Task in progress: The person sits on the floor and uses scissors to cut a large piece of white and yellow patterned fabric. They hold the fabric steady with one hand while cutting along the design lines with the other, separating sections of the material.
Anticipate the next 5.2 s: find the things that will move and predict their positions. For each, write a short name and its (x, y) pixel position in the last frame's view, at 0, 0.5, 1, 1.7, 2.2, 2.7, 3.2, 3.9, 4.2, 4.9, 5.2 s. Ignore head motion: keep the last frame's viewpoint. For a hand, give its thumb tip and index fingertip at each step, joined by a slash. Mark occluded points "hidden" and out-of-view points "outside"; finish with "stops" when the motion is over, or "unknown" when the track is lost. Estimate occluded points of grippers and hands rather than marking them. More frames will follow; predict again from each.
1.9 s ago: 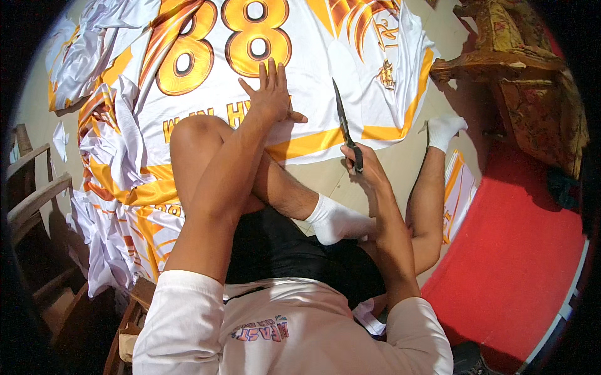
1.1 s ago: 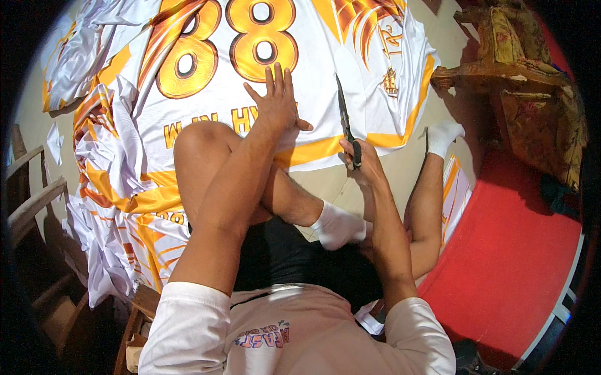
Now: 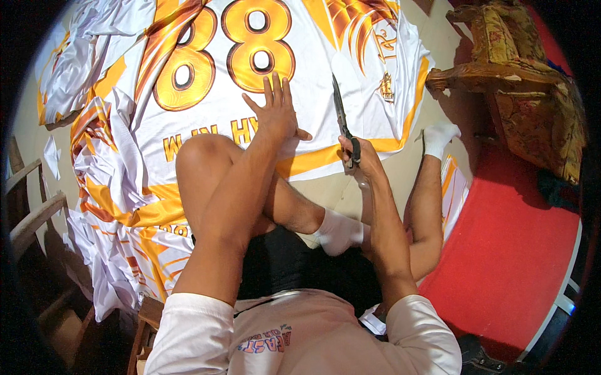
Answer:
black-handled scissors: (345, 127) (340, 115) (335, 117) (333, 105) (357, 135) (388, 131) (406, 144) (338, 172) (353, 186) (360, 193) (352, 174)
large white and yellow fabric printed with 88: (260, 58) (260, 58) (259, 57) (259, 57) (259, 57) (244, 66) (258, 102) (251, 102) (259, 110) (275, 119) (271, 118)
right hand: (340, 135)/(346, 150) (335, 122)/(339, 138) (326, 122)/(332, 138) (324, 107)/(331, 127) (346, 148)/(351, 158) (383, 152)/(397, 144) (394, 166)/(406, 159) (350, 202)/(356, 186) (353, 209)/(362, 201) (358, 220)/(365, 221) (350, 194)/(355, 201)

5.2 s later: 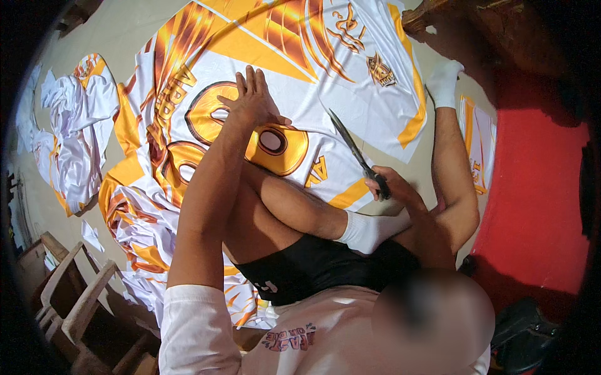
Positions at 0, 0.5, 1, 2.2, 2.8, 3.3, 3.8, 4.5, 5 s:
black-handled scissors: (362, 160) (342, 138) (337, 130) (330, 130) (327, 127) (327, 127) (353, 119) (362, 130) (361, 131)
large white and yellow fabric printed with 88: (265, 135) (267, 135) (267, 136) hidden hidden (268, 136) (261, 137) (251, 152) (246, 140)
right hand: (364, 182)/(373, 186) (341, 155)/(346, 166) (335, 145)/(339, 157) (326, 144)/(331, 158) (322, 138)/(329, 152) (322, 140)/(327, 154) (357, 134)/(365, 140) (370, 140)/(374, 146) (370, 147)/(375, 149)

